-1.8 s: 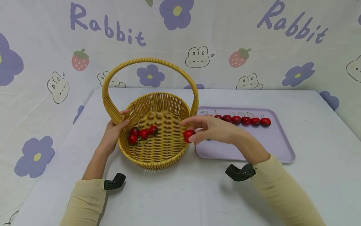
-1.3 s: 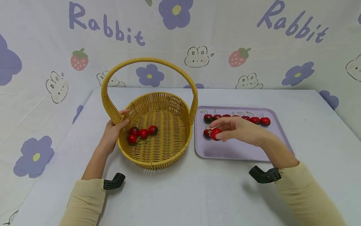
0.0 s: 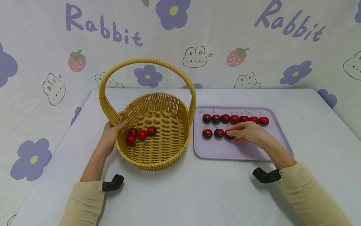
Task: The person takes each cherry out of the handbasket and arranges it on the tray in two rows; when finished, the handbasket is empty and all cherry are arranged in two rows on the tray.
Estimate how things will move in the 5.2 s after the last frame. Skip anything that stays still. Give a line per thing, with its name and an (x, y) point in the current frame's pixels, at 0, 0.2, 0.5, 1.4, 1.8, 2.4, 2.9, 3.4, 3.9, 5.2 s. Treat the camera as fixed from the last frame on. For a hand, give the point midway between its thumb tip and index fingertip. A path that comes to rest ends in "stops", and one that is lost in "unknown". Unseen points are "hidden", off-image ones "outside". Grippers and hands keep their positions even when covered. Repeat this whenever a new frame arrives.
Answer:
right hand: (226, 131) (226, 131) (225, 131) (228, 123) (216, 127) (185, 129) (167, 127) (161, 122) (158, 118) (154, 134)

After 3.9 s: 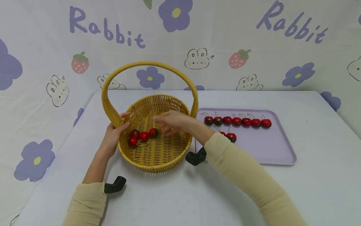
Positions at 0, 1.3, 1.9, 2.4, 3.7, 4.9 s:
red cherry: (153, 132) (153, 135) (154, 137) (155, 135) (180, 137) (232, 133)
right hand: (160, 120) (156, 136) (158, 137) (158, 135) (180, 138) (228, 130)

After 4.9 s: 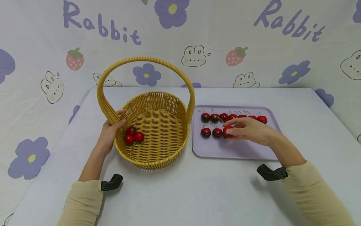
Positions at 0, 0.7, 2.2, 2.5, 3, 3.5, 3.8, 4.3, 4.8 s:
red cherry: (228, 131) (241, 134) (236, 134) stops
right hand: (224, 128) (236, 131) (232, 130) (235, 128) (238, 120) (221, 120) (204, 126) (177, 129) (161, 128)

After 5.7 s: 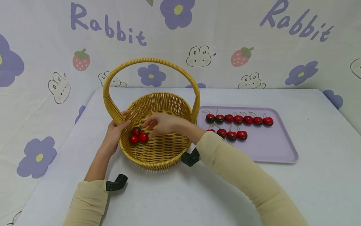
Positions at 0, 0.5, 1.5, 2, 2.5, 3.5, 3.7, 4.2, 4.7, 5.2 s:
red cherry: (143, 137) (143, 138) (146, 142) (151, 135) (155, 132) (183, 138) (197, 138) (221, 139) (237, 137) (250, 133)
right hand: (153, 130) (150, 136) (151, 141) (153, 136) (158, 132) (183, 133) (197, 135) (219, 136) (233, 134) (246, 129)

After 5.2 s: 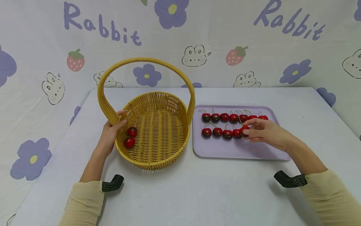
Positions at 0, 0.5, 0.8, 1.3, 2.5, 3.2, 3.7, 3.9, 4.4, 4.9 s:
right hand: (241, 128) (245, 130) (243, 130) (243, 128) (248, 124) (229, 125) (203, 128) (191, 127) (169, 119) (158, 108)

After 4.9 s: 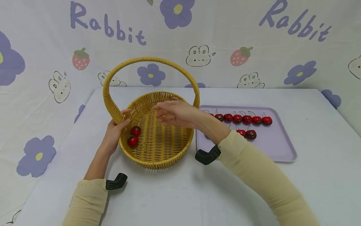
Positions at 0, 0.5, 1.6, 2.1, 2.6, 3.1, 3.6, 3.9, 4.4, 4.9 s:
red cherry: (135, 131) (135, 131) (135, 131) (134, 133) (133, 134) (144, 119) (152, 119) (153, 120) (162, 125) (181, 130)
right hand: (162, 108) (154, 105) (143, 118) (140, 126) (137, 130) (146, 118) (154, 117) (156, 118) (166, 123) (183, 128)

